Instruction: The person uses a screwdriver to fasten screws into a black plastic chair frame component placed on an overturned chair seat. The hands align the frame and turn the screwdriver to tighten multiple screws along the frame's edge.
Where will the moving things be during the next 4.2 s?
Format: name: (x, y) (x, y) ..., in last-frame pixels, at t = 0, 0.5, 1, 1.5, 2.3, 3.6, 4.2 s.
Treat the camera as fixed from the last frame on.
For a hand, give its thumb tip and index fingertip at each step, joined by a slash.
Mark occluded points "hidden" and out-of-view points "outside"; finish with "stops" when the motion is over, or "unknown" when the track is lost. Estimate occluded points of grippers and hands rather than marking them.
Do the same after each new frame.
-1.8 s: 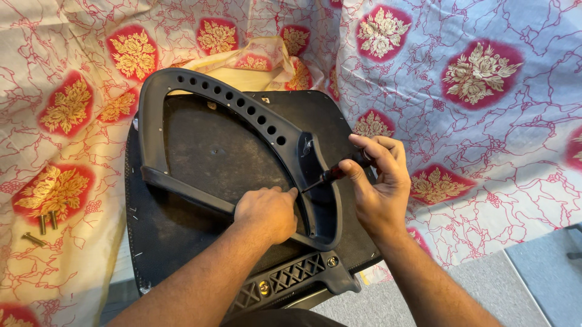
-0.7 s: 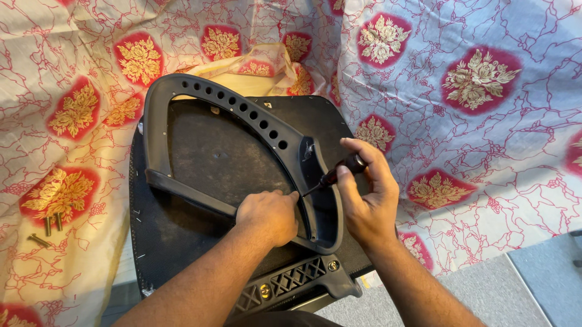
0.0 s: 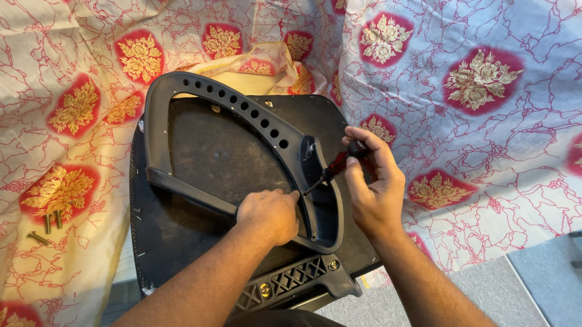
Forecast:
red and black screwdriver: (337, 165) (332, 172) (342, 166) (337, 171) (350, 168) (348, 168) (358, 164)
black plastic armrest frame: (260, 119) (261, 119) (259, 119) (259, 119) (260, 120) (269, 124) (280, 119)
left hand: (294, 222)/(293, 194) (294, 222)/(293, 194) (293, 222)/(292, 194) (293, 221)/(293, 194) (299, 186)/(295, 194) (304, 166)/(298, 168) (315, 169)/(311, 164)
right hand: (349, 158)/(352, 131) (340, 159)/(350, 137) (361, 151)/(358, 133) (348, 157)/(352, 137) (369, 162)/(366, 140) (358, 164)/(365, 140) (371, 157)/(381, 132)

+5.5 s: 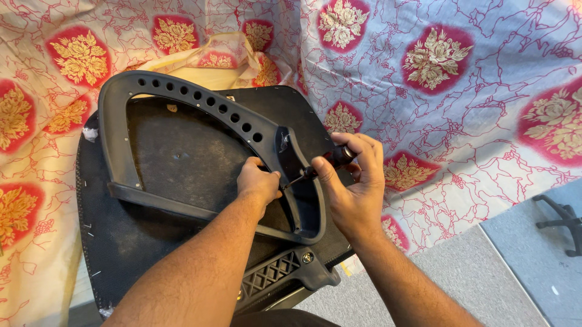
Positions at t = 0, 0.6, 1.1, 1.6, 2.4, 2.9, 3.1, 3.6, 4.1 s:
red and black screwdriver: (327, 160) (329, 162) (329, 162) (342, 166) (365, 175) (364, 177) (348, 176) (322, 169) (329, 179)
left hand: (276, 176)/(266, 164) (275, 176)/(265, 164) (275, 176)/(265, 164) (274, 175)/(264, 163) (282, 193)/(285, 190) (268, 161)/(260, 161) (192, 146)/(186, 151) (20, 235)/(15, 240) (6, 227)/outside
right hand: (317, 163)/(335, 139) (342, 155)/(352, 129) (342, 158)/(358, 131) (358, 162)/(373, 138) (388, 173)/(407, 151) (381, 175)/(402, 153) (367, 172)/(387, 147) (341, 166)/(359, 139) (347, 174)/(365, 149)

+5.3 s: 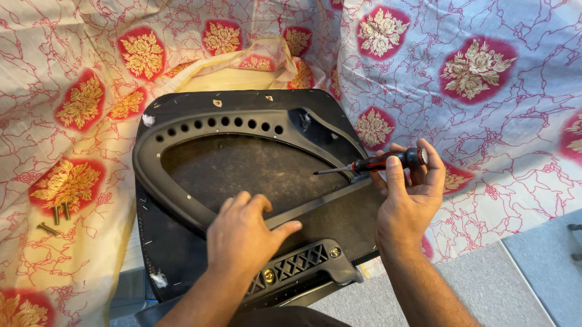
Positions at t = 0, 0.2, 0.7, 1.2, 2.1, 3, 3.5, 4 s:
red and black screwdriver: (375, 163) (376, 164) (364, 166) (320, 178) (316, 176) (301, 179) (305, 181) (312, 180)
black plastic armrest frame: (259, 125) (258, 127) (256, 114) stops
left hand: (296, 230)/(266, 211) (279, 252)/(276, 209) (304, 222)/(282, 188) (278, 222)/(272, 201) stops
right hand: (395, 160)/(420, 142) (397, 161)/(420, 143) (383, 164)/(404, 139) (328, 177)/(343, 146) (314, 181)/(334, 153) (303, 176)/(311, 147) (310, 174)/(320, 150) (316, 172)/(328, 140)

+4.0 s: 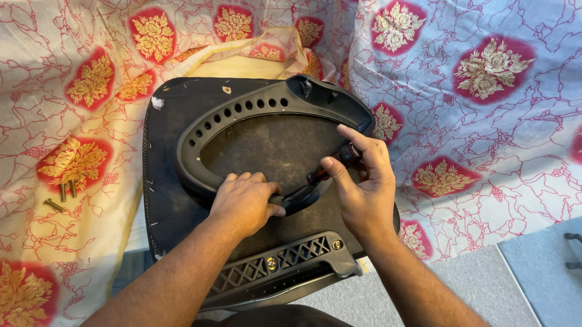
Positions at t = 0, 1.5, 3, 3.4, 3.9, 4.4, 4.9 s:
red and black screwdriver: (321, 172) (316, 165) (318, 168) (318, 167) (326, 165) (330, 163) (399, 178)
left hand: (285, 214)/(278, 195) (285, 216)/(277, 195) (284, 214)/(272, 194) (285, 214)/(274, 195) (284, 215)/(275, 195) (282, 212)/(281, 190) (288, 202)/(286, 200)
right hand: (326, 164)/(340, 132) (324, 153)/(333, 126) (325, 159)/(334, 129) (322, 159)/(335, 126) (332, 156)/(337, 125) (339, 153)/(358, 118) (429, 146)/(451, 126)

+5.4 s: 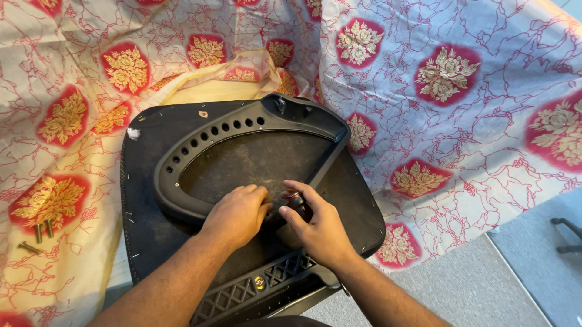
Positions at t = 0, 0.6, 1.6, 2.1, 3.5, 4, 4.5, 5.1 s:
red and black screwdriver: (298, 203) (298, 206) (296, 207) (313, 188) (291, 181) (281, 180) (279, 179) (281, 173)
black plastic armrest frame: (243, 124) (239, 125) (239, 125) (208, 133) (195, 136) stops
left hand: (271, 206)/(265, 201) (56, 226)/(51, 231) (166, 168)/(143, 157) (192, 221)/(153, 195) (273, 235)/(251, 229) stops
right hand: (282, 211)/(285, 184) (279, 211)/(281, 189) (277, 213)/(283, 197) (297, 198)/(299, 182) (301, 166)/(305, 144) (279, 163)/(294, 140) (285, 166)/(295, 136) (274, 174)/(286, 143)

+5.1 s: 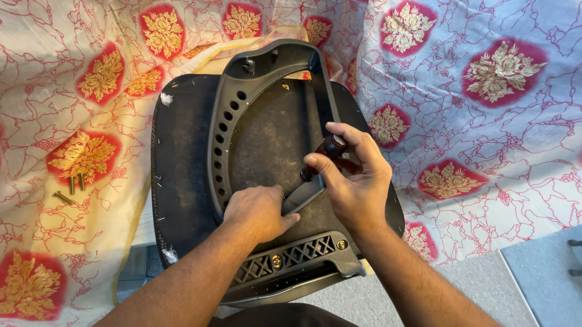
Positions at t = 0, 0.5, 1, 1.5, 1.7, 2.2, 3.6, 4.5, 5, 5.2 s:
red and black screwdriver: (320, 156) (318, 164) (319, 158) (315, 162) (315, 157) (322, 160) (319, 152) (321, 147) (317, 144) (315, 143)
left hand: (297, 220)/(275, 208) (297, 219)/(274, 209) (297, 219)/(275, 208) (296, 220)/(274, 211) (297, 219)/(274, 210) (298, 219)/(275, 209) (296, 219)/(275, 209) (329, 172)/(321, 149) (328, 170)/(330, 145) (324, 169)/(310, 145)
right hand: (312, 157)/(329, 126) (322, 148)/(336, 121) (324, 148)/(341, 118) (319, 150)/(335, 117) (308, 156)/(322, 127) (314, 155)/(330, 125) (311, 152)/(326, 121) (326, 143)/(333, 108) (328, 139)/(328, 105) (325, 140)/(325, 109)

